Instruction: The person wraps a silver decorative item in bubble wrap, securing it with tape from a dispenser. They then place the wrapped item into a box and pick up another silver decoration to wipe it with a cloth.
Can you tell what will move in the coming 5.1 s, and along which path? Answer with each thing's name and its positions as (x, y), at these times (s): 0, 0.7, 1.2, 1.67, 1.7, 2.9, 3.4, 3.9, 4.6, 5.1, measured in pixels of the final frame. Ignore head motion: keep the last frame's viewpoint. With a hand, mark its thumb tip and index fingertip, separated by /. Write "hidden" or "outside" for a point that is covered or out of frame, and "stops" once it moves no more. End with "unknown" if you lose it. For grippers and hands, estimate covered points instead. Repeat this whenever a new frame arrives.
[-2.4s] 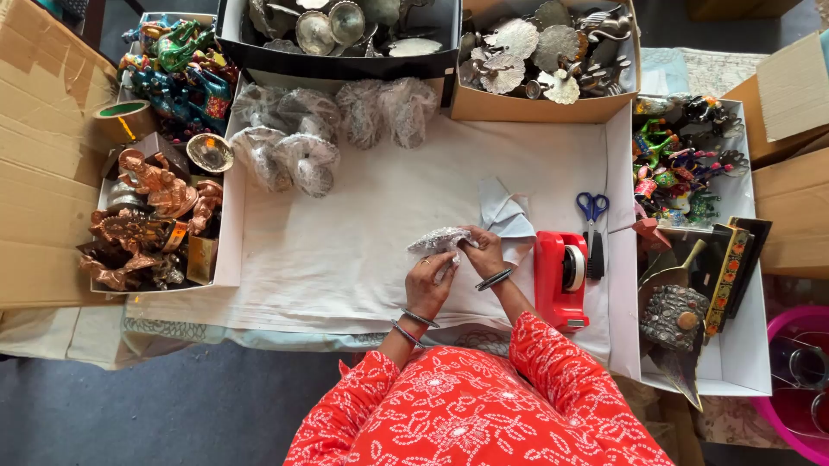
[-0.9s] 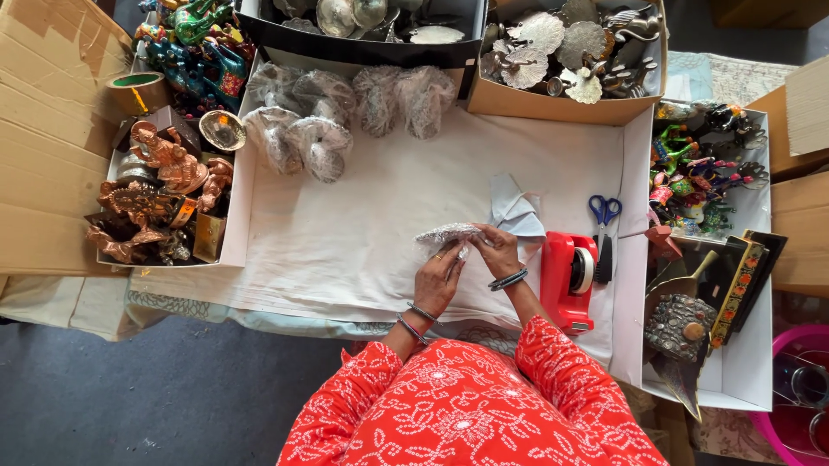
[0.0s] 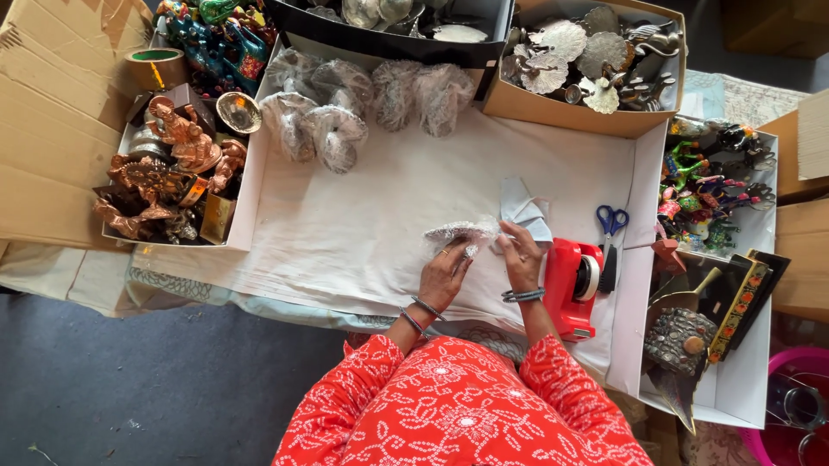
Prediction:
left hand: (470, 259)/(469, 242) (472, 262)/(458, 251) (470, 261)/(467, 254) (470, 263)/(467, 254) (469, 263)/(467, 254) (476, 263)/(475, 251) stops
right hand: (501, 236)/(503, 221) (476, 252)/(475, 254) (477, 241)/(475, 248) (475, 261)/(471, 251) (474, 260)/(470, 252) (610, 325)/(605, 325) (596, 326)/(599, 328) (591, 350)/(588, 353) (560, 325)/(558, 333) (481, 260)/(487, 264)

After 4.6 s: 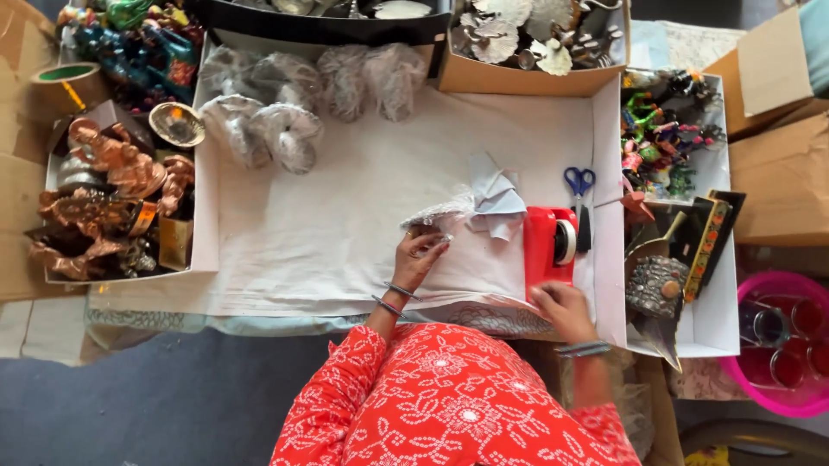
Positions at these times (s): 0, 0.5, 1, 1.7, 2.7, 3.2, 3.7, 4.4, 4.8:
left hand: (446, 246)/(443, 235) (450, 247)/(447, 234) (450, 249)/(448, 234) (450, 251)/(449, 234) (452, 250)/(448, 233) (451, 250)/(447, 233) (449, 249)/(446, 235) (400, 234)/(393, 218) (419, 235)/(409, 207)
right hand: (534, 290)/(534, 297) (450, 240)/(456, 242) (448, 242)/(455, 226) (455, 232)/(462, 223) (453, 249)/(457, 228) (458, 248)/(448, 231) (457, 245)/(459, 238) (469, 223)/(475, 204) (474, 226)/(469, 179)

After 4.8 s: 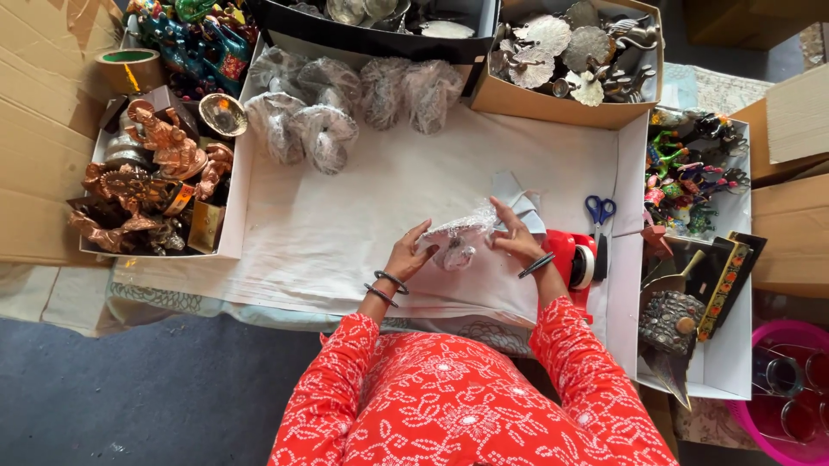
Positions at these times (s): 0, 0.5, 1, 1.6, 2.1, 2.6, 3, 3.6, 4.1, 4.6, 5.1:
silver decoration in clear plastic wrap: (457, 237) (457, 241) (437, 245) (428, 253) (435, 265) (428, 249) (430, 245) (420, 215) (430, 249) stops
left hand: (437, 247)/(430, 219) (439, 242)/(442, 238) (422, 242)/(423, 234) (409, 248)/(416, 236) (418, 257)/(428, 250) (417, 224)/(413, 214) (451, 285)/(452, 256) (418, 233)/(426, 220) (418, 242)/(425, 230) (413, 232)/(409, 232) (420, 231)/(425, 228)
right hand: (491, 244)/(491, 198) (472, 238)/(470, 226) (451, 245)/(450, 238) (462, 262)/(455, 247) (466, 265)/(480, 242) (458, 253)/(453, 254) (457, 253)/(453, 258) (468, 231)/(452, 226) (442, 241)/(444, 233) stops

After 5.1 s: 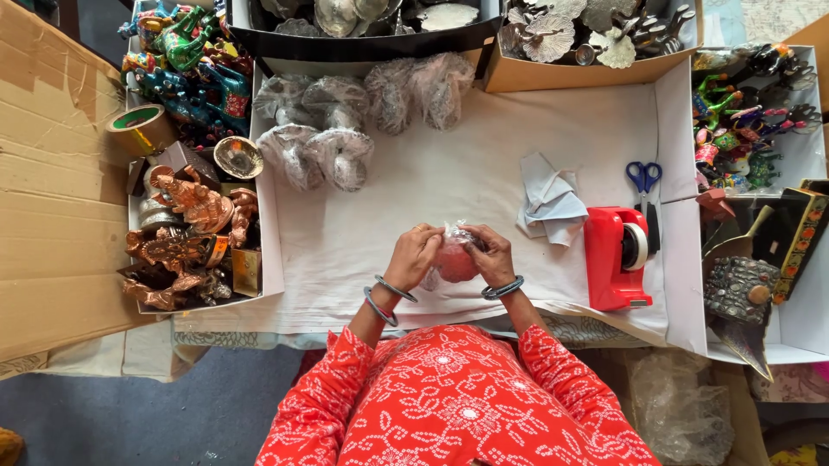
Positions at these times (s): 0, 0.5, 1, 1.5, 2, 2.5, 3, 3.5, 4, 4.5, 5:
silver decoration in clear plastic wrap: (453, 254) (446, 257) (443, 257) (442, 258) (443, 257) (438, 238) (440, 232) (439, 225) (446, 230) (459, 236) (460, 234)
left hand: (435, 233)/(440, 228) (442, 248)/(443, 236) (440, 249)/(440, 237) (428, 261)/(425, 240) (430, 273)/(418, 229) (455, 261)/(445, 220) (418, 239)/(427, 211) (429, 222)/(439, 202) (450, 223)/(444, 196) (456, 230)/(468, 210) (455, 228)/(462, 214)
right hand: (462, 243)/(459, 226) (457, 249)/(452, 234) (445, 253)/(442, 232) (449, 240)/(449, 232) (451, 239)/(452, 234) (449, 232)/(458, 220) (471, 214)/(466, 207) (442, 211)/(444, 198) (456, 222)/(451, 207) (476, 230)/(476, 213) (681, 287)/(681, 284)

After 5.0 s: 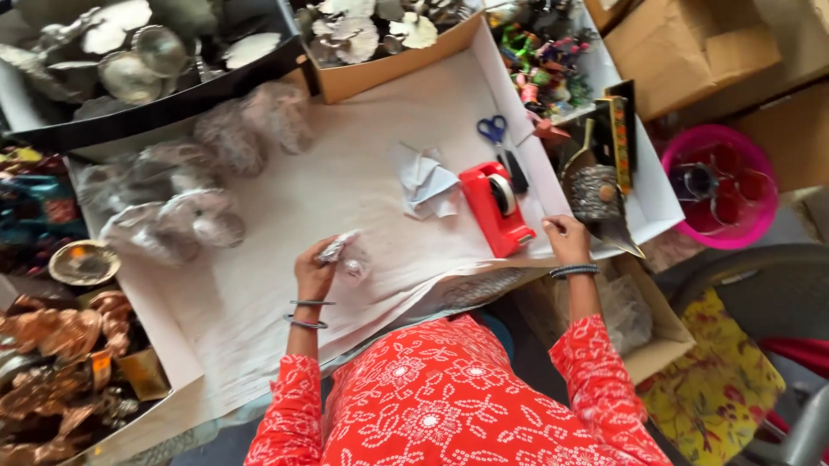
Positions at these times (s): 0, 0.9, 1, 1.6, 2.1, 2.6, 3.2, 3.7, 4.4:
silver decoration in clear plastic wrap: (345, 255) (340, 253) (343, 253) (339, 266) (328, 285) (332, 287) (331, 278) (336, 269) (336, 222)
left hand: (337, 251)/(338, 236) (335, 248)/(333, 235) (337, 248)/(333, 236) (331, 266)/(331, 249) (334, 295)/(336, 278) (337, 302)/(339, 284) (332, 284)/(337, 266) (333, 269)/(329, 251) (321, 204)/(321, 198)
right hand: (548, 220)/(548, 217) (528, 246)/(528, 253) (528, 252)/(527, 258) (533, 248)/(534, 253) (389, 264)/(397, 271) (357, 269)/(371, 275) (354, 259)/(364, 255) (350, 247)/(360, 240) (335, 201)/(326, 190)

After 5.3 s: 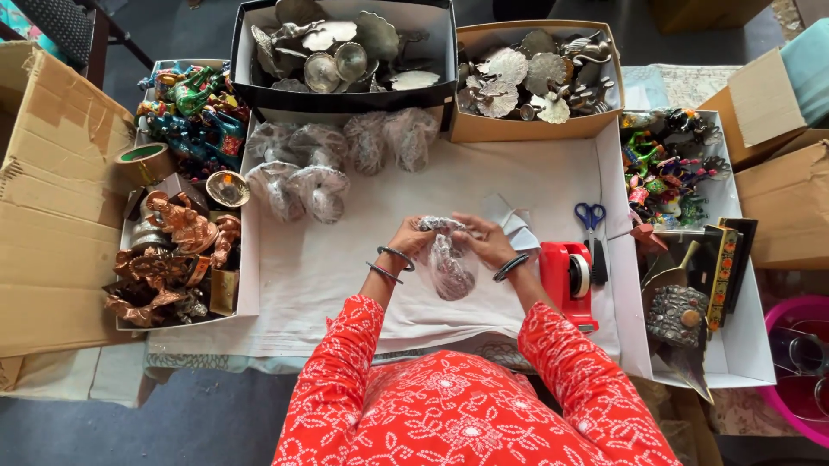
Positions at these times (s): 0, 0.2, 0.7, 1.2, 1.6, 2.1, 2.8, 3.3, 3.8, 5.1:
silver decoration in clear plastic wrap: (449, 255) (452, 259) (452, 261) (450, 267) (451, 272) (449, 277) (449, 277) (455, 267) stops
left hand: (443, 233)/(446, 228) (448, 237)/(449, 221) (434, 246)/(439, 243) (435, 250)/(441, 245) (432, 240)/(444, 247) (440, 246)/(447, 250) (441, 249)/(442, 252) (446, 240)/(449, 241) stops
right hand: (457, 234)/(454, 216) (463, 240)/(459, 233) (467, 244)/(464, 234) (454, 223)/(452, 224) (448, 236)/(453, 230) (454, 240)/(452, 230) (508, 249)/(510, 240) (583, 315)/(583, 317) (590, 320)/(590, 325) (456, 221)/(459, 217)

